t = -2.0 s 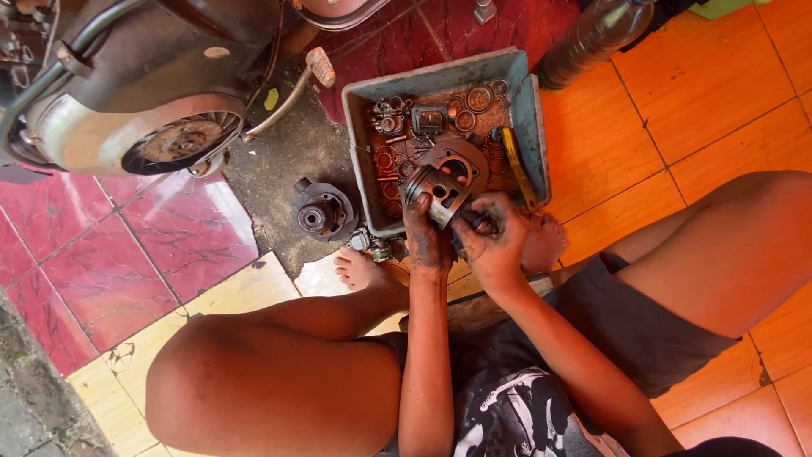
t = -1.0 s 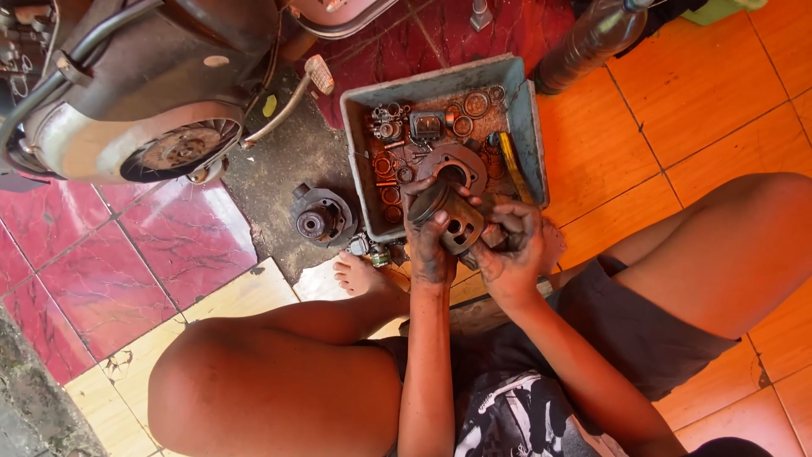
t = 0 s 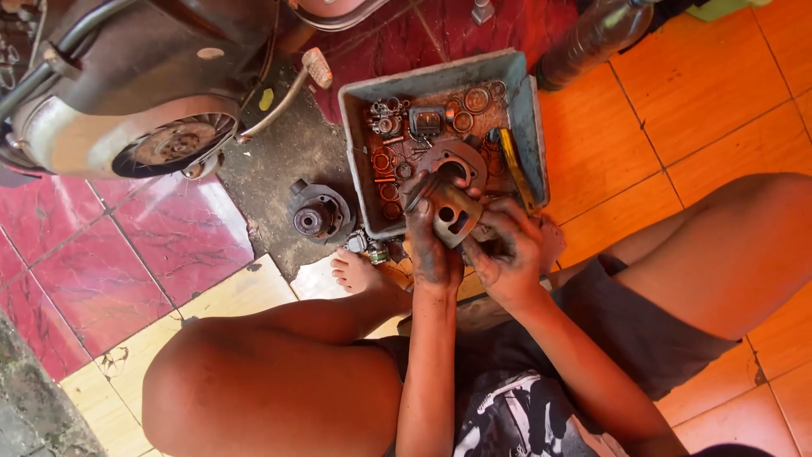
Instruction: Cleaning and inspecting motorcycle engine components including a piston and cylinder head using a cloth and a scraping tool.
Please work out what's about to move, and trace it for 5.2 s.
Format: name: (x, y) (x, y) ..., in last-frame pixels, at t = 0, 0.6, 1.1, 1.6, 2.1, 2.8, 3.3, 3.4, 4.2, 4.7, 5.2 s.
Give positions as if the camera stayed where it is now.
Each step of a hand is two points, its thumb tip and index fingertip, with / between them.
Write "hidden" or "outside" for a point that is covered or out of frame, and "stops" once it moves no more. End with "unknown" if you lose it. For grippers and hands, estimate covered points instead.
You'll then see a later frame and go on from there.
metal piston: (444, 208) (449, 209) (443, 210) (453, 214) (449, 203) (424, 192) (434, 223) (452, 225) (411, 205) (437, 208) (430, 214)
dark greasy rag: (488, 244) (497, 231) (488, 250) (486, 261) (475, 270) (514, 256) (502, 216) (499, 208) (433, 221) (458, 212) (452, 206)
left hand: (422, 200)/(431, 176) (431, 205)/(434, 175) (421, 206)/(422, 177) (439, 216)/(436, 180) (428, 194)/(443, 175) (397, 190)/(408, 171) (468, 237)/(450, 182) (451, 231)/(458, 193) (386, 190)/(421, 182) (425, 187)/(433, 192) (436, 191)/(441, 197)
right hand: (456, 231)/(463, 217) (457, 241)/(491, 209) (457, 229)/(459, 222) (465, 254)/(456, 255) (468, 269)/(460, 239) (569, 216)/(543, 216) (489, 256)/(485, 225) (482, 223)/(490, 195) (423, 237)/(420, 227) (442, 185)/(455, 188) (447, 202)/(459, 200)

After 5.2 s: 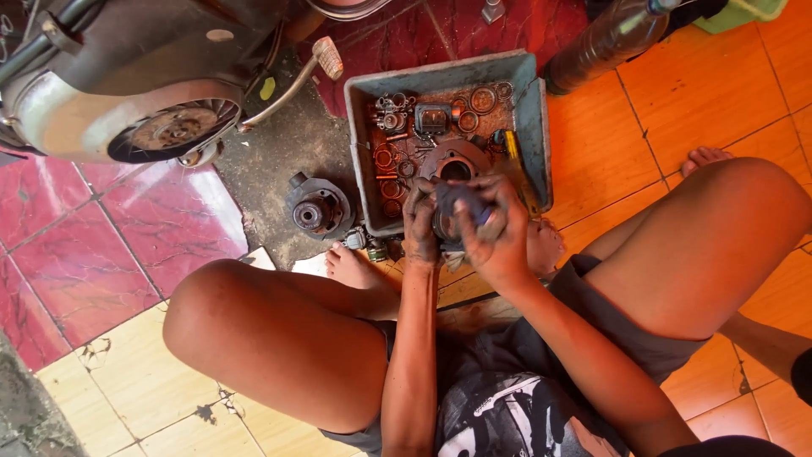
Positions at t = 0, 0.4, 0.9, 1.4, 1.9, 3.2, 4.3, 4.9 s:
metal piston: (439, 216) (432, 217) (437, 217) (435, 214) (427, 194) (398, 203) (439, 223) (392, 155)
dark greasy rag: (463, 209) (446, 228) (464, 223) (463, 219) (504, 199) (543, 192) (576, 153) (576, 153)
left hand: (447, 193)/(451, 199) (434, 187)/(444, 196) (434, 189)/(447, 195) (423, 183)/(448, 191) (402, 185)/(421, 181) (394, 195)/(388, 205) (447, 222)/(436, 211) (357, 208)/(369, 208)
right hand: (458, 205)/(471, 203) (432, 227)/(447, 220) (448, 214)/(459, 204) (450, 210)/(463, 203) (528, 152)/(528, 156) (555, 190)/(569, 174) (429, 249)/(442, 202) (385, 172)/(399, 149)

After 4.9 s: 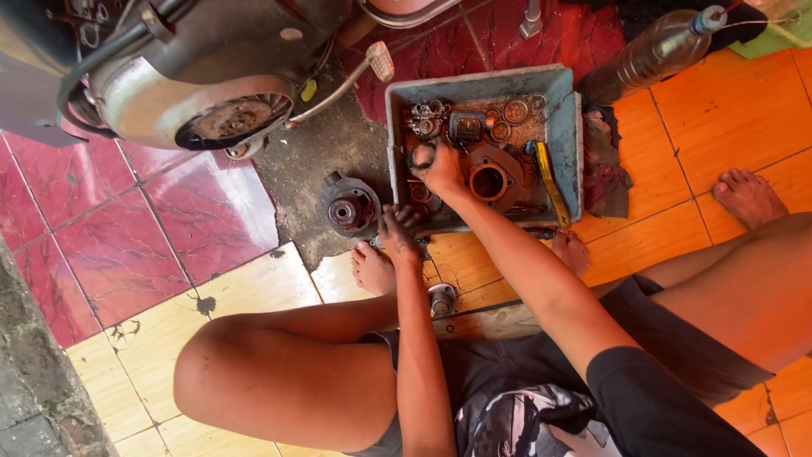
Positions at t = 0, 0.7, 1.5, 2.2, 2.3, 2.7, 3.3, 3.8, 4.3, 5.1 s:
finned engine cylinder block: (490, 179) (486, 184) (507, 182) (489, 172) (490, 170) (491, 183) stops
steel piston pin: hidden hidden hidden hidden hidden hidden hidden hidden (436, 155) (512, 212)
steel piston pin: (420, 179) (420, 179) hidden hidden hidden hidden hidden hidden hidden (501, 212)
left hand: (387, 205)/(398, 206) (414, 203)/(413, 205) (432, 172)/(440, 149) (418, 197)/(419, 193) (423, 200)/(424, 192) (433, 195)/(428, 182) (427, 207)/(428, 200) (424, 196)/(428, 184) (429, 195)/(424, 190) (499, 221)/(493, 202)
right hand: (414, 173)/(429, 151) (469, 217)/(463, 172) (497, 223)/(494, 176) (466, 209)/(460, 168) (463, 202)/(462, 161) (442, 193)/(447, 171) (438, 170)/(436, 165) (438, 156)/(435, 160) (445, 157)/(448, 151) (512, 219)/(509, 203)

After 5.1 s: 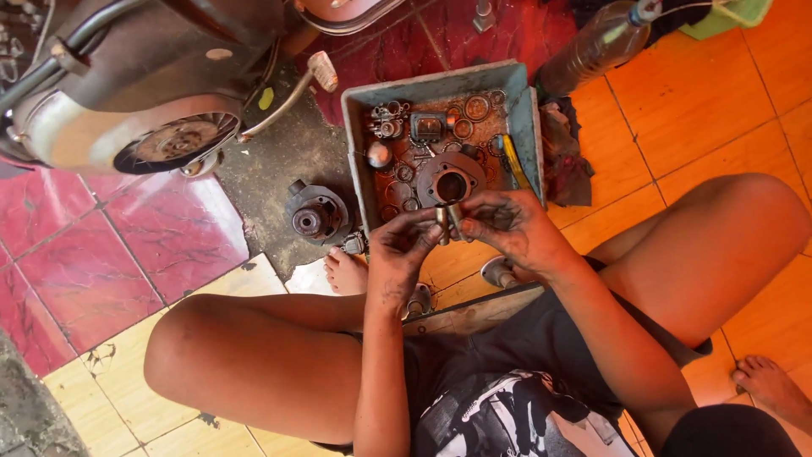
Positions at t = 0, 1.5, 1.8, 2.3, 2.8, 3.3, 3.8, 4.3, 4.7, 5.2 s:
steel piston pin: (457, 221) (458, 211) (460, 220) (467, 217) (464, 215) (465, 213) (497, 189) (507, 187) (425, 228) (415, 229)
steel piston pin: (441, 223) (447, 217) (448, 220) (450, 216) (450, 216) (450, 216) (424, 207) hidden hidden hidden
left hand: (445, 230)/(440, 211) (453, 223)/(448, 207) (448, 220)/(448, 206) (453, 217)/(453, 202) (451, 220)/(451, 206) (450, 220)/(451, 207) (437, 204)/(431, 195) (387, 207)/(383, 204) (420, 227)/(412, 211) (412, 224)/(422, 222)
right hand: (459, 227)/(456, 210) (463, 219)/(454, 202) (468, 223)/(455, 209) (466, 217)/(466, 204) (463, 216)/(463, 204) (464, 215)/(463, 204) (505, 191)/(503, 160) (504, 184)/(501, 162) (445, 249)/(435, 207) (574, 162)/(580, 158)

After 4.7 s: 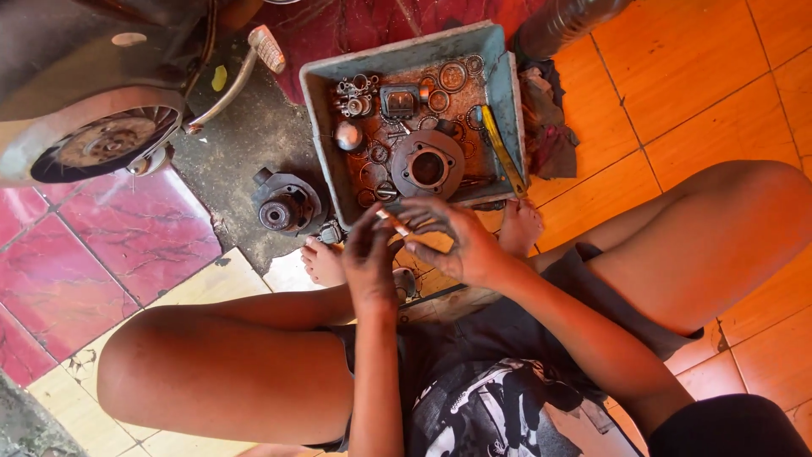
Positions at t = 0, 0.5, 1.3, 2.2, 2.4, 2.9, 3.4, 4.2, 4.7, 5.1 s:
dark greasy rag: (548, 122) (548, 122) (540, 121) (654, 177) (711, 408) outside (363, 451) hidden (399, 386) hidden
steel piston pin: (393, 223) (386, 222) hidden hidden (428, 257) hidden hidden (415, 258) (495, 292) (467, 298)
left hand: (388, 222)/(380, 204) (381, 217)/(393, 213) (376, 222)/(397, 244) (392, 257)/(406, 282) (418, 275)/(442, 249) (423, 355)/(450, 325) (390, 311)/(383, 294) (381, 278)/(404, 243) (463, 306)/(480, 279) (427, 271)/(427, 232)
right hand: (415, 246)/(401, 202) (554, 133)/(559, 128) (570, 102)/(589, 93) (651, 115)/(662, 81) (663, 185)/(660, 161) (462, 384)/(430, 354) (443, 330)/(429, 282) (507, 345)/(509, 302) (466, 215)/(466, 221) (461, 275)/(454, 248)

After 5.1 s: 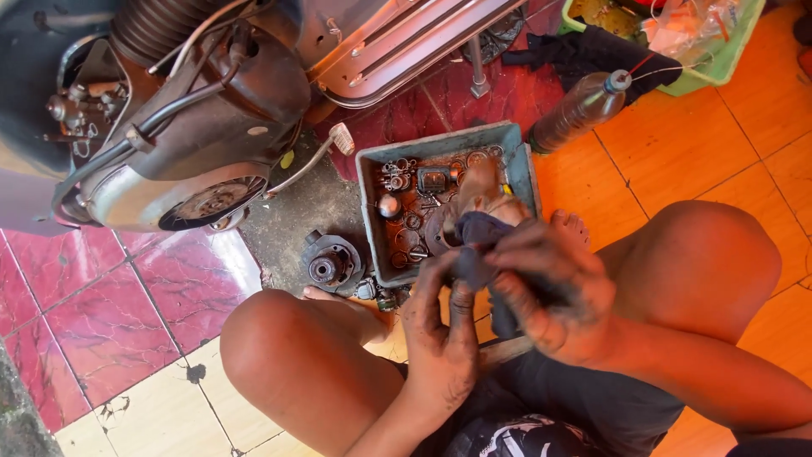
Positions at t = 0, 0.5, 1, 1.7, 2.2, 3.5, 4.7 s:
dark greasy rag: (488, 241) (492, 314) (475, 252) (474, 264) (474, 253) (520, 291) (474, 244)
steel piston pin: (502, 303) (475, 308) (457, 283) (442, 294) hidden (482, 255) hidden
left hand: (469, 286)/(468, 257) (462, 284)/(471, 252) (445, 275)/(469, 260) (464, 280)/(457, 286) (469, 274)/(492, 257) (476, 271)/(470, 267) (444, 254)/(478, 259)
right hand: (498, 284)/(492, 265) (497, 312)/(491, 290) (491, 303)/(477, 281) (511, 294)/(521, 275) (495, 288)/(499, 271) (554, 292)/(530, 270) (522, 324)/(492, 292)

